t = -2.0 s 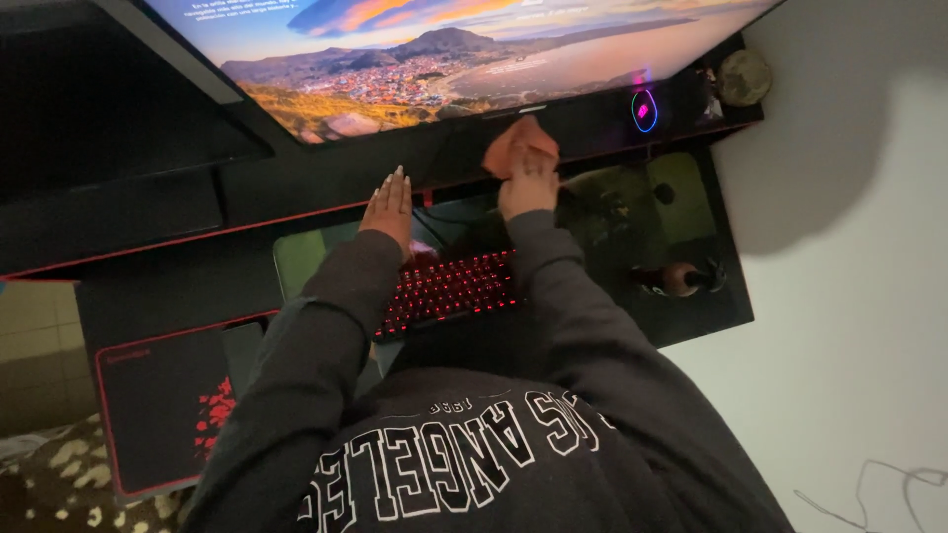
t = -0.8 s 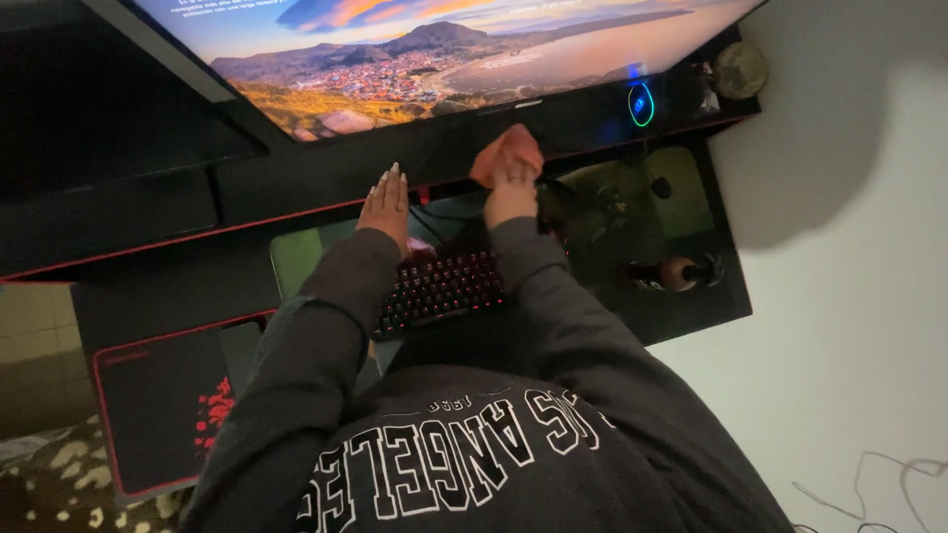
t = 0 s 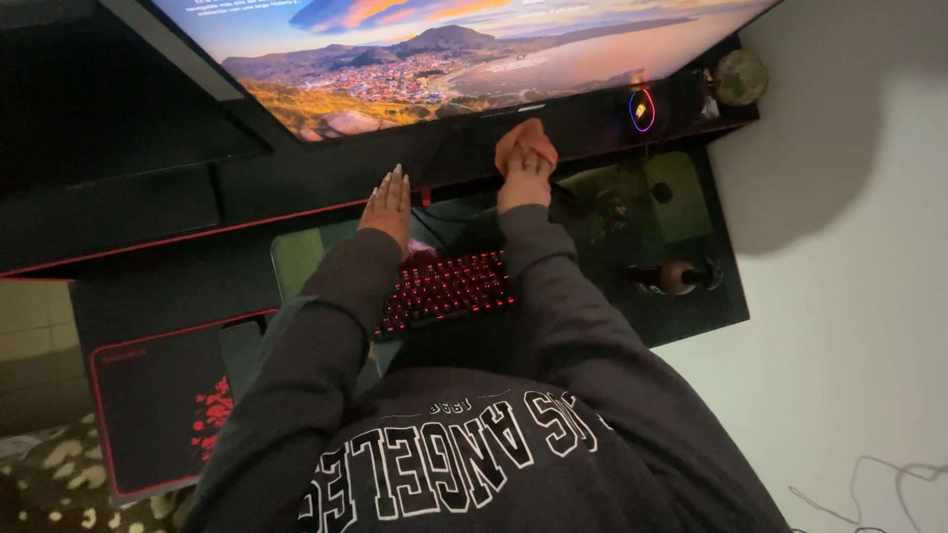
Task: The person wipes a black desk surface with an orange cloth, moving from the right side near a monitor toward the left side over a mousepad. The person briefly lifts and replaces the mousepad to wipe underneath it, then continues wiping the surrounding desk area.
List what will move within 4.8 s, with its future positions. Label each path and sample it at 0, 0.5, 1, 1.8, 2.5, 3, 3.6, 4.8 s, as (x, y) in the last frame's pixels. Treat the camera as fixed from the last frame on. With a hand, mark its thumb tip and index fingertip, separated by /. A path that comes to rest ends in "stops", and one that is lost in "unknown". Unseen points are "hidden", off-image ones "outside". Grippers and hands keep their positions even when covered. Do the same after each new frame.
orange cloth: (526, 144) (442, 170) (532, 148) (514, 152) (490, 148) (538, 135) (578, 120) (553, 156)
right hand: (511, 185)/(517, 147) (438, 215)/(432, 178) (518, 191)/(526, 151) (511, 191)/(518, 167) (476, 158)/(481, 150) (538, 154)/(528, 139) (560, 131)/(552, 125) (531, 185)/(534, 176)

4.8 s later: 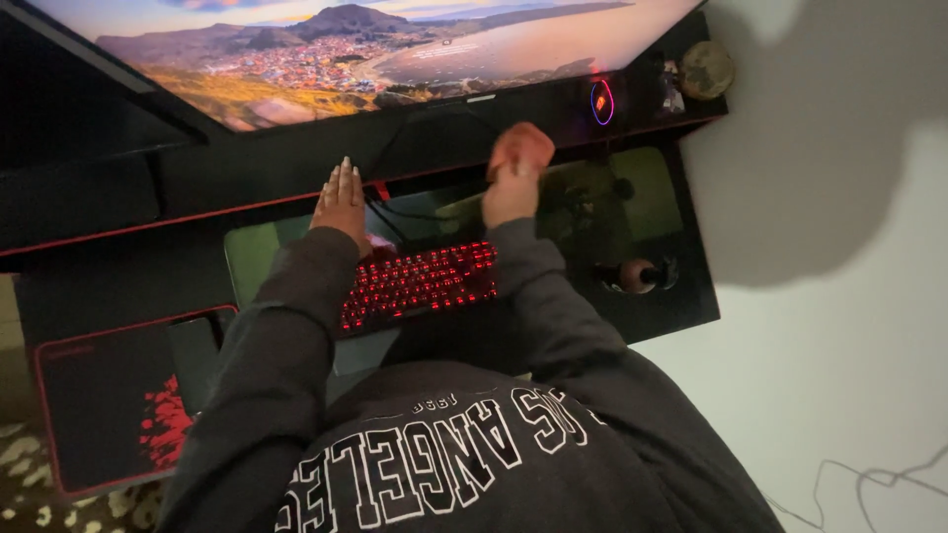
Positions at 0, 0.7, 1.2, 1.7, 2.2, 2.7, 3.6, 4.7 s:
orange cloth: (521, 150) (431, 168) (484, 161) (454, 158) (512, 168) (454, 215) (387, 243) (340, 257)
left hand: (367, 247)/(354, 171) (364, 246)/(355, 173) (363, 243)/(354, 171) (361, 245)/(354, 173) (364, 244)/(358, 171) (401, 192)/(393, 175) (349, 229)/(345, 223) (332, 257)/(335, 249)
right hand: (500, 179)/(502, 169) (412, 207)/(398, 182) (463, 204)/(459, 170) (435, 192)/(429, 167) (505, 177)/(498, 159) (483, 202)/(477, 172) (417, 222)/(416, 198) (338, 273)/(340, 254)

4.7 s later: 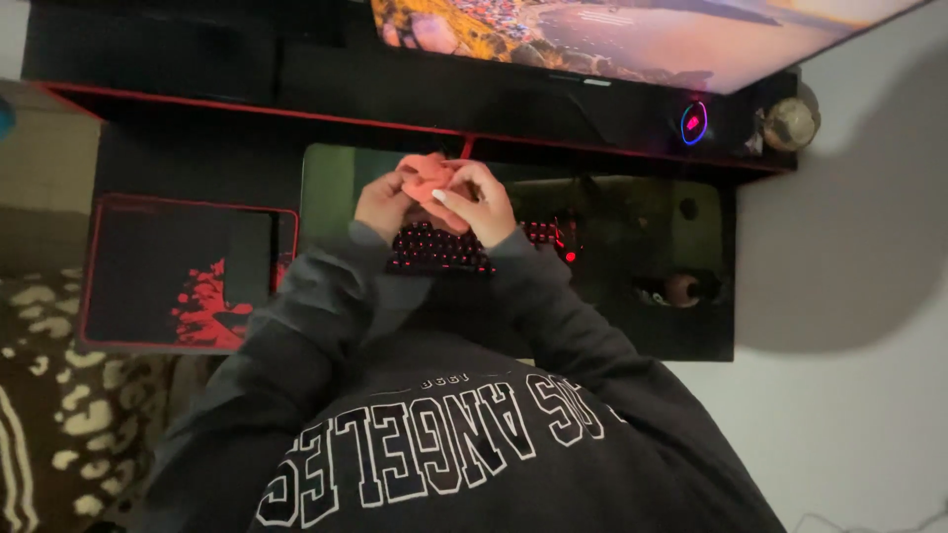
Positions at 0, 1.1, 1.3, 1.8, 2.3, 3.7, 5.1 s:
orange cloth: (434, 187) (316, 104) (308, 112) (205, 83) (75, 56) (60, 47) (76, 188)
left hand: (420, 187)/(424, 182) (213, 224)/(221, 206) (163, 224)/(170, 205) (121, 234)/(132, 218) (106, 252)/(123, 237) (105, 253)/(123, 245) (145, 325)/(114, 286)
right hand: (436, 196)/(443, 179) (305, 136)/(301, 89) (302, 145)/(295, 105) (193, 114)/(184, 62) (49, 85)/(56, 29) (58, 89)/(34, 35) (79, 206)/(52, 179)

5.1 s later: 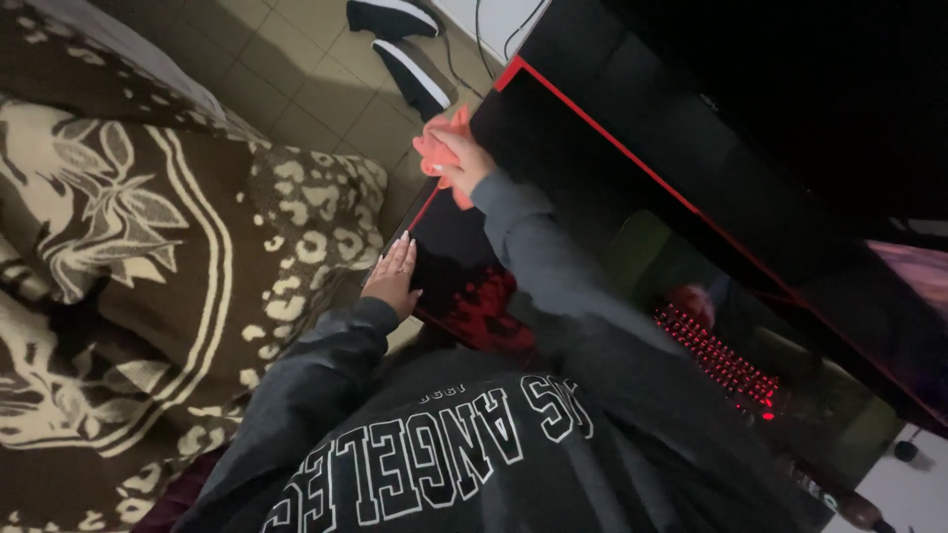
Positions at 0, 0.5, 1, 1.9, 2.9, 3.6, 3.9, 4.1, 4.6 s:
orange cloth: (444, 148) (604, 180) (479, 164) (492, 201) (499, 227) (492, 256) (571, 180) (542, 167) (506, 173)
black and red mousepad: (462, 269) (462, 269) (462, 269) (462, 269) (462, 269) (496, 264) (517, 291) (519, 311) (504, 320)
left hand: (420, 292)/(413, 243) (421, 295)/(416, 243) (421, 291)/(416, 241) (402, 267)/(395, 247) (396, 260)/(381, 243) (425, 262)/(412, 249) (476, 325)/(476, 326) (491, 347)/(496, 340) (491, 359)/(497, 355)
right hand: (436, 164)/(433, 130) (611, 157)/(626, 158) (484, 167)/(490, 130) (491, 206)/(484, 217) (480, 259)/(482, 228) (486, 258)/(513, 230) (553, 197)/(575, 168) (531, 181)/(540, 149) (479, 209)/(486, 157)

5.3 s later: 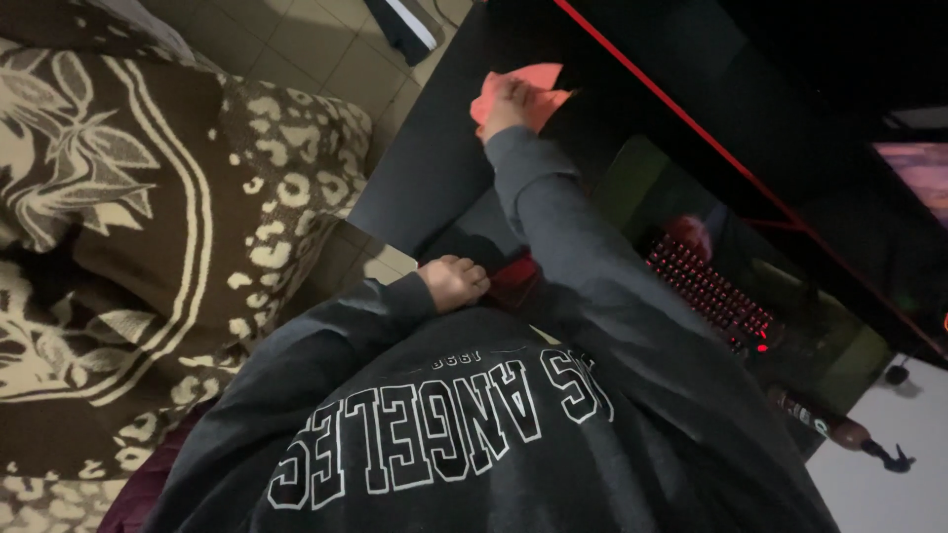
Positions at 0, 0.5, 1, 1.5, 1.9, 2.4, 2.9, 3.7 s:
orange cloth: (520, 98) (378, 170) (513, 138) (437, 147) (469, 146) (416, 202) (512, 125) (498, 202)
black and red mousepad: (492, 252) (519, 189) (469, 192) stops
left hand: (485, 293)/(485, 284) (468, 265)/(467, 262) (381, 207)/(378, 169) (396, 259)/(392, 199) (390, 262)/(391, 200) (386, 260)/(385, 210) (385, 245)/(392, 200) (430, 234)/(431, 194)
right hand: (525, 117)/(526, 107) (377, 185)/(375, 152) (509, 162)/(509, 117) (426, 194)/(417, 153) (460, 164)/(453, 165) (415, 223)/(403, 206) (495, 149)/(498, 136) (496, 233)/(498, 200)

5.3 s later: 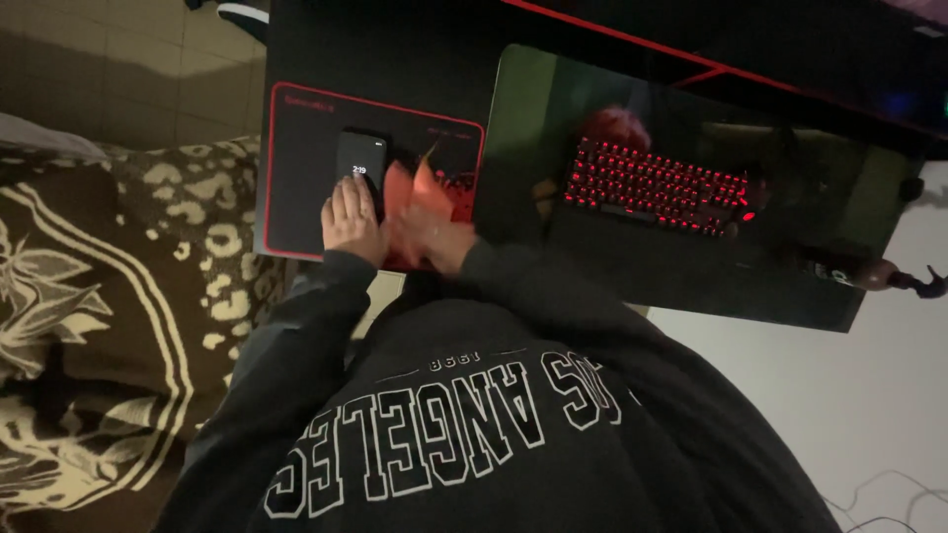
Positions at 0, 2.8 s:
orange cloth: (416, 207) (488, 60)
left hand: (393, 216)/(356, 174) (334, 178)/(300, 138)
right hand: (422, 244)/(398, 228) (531, 48)/(471, 54)

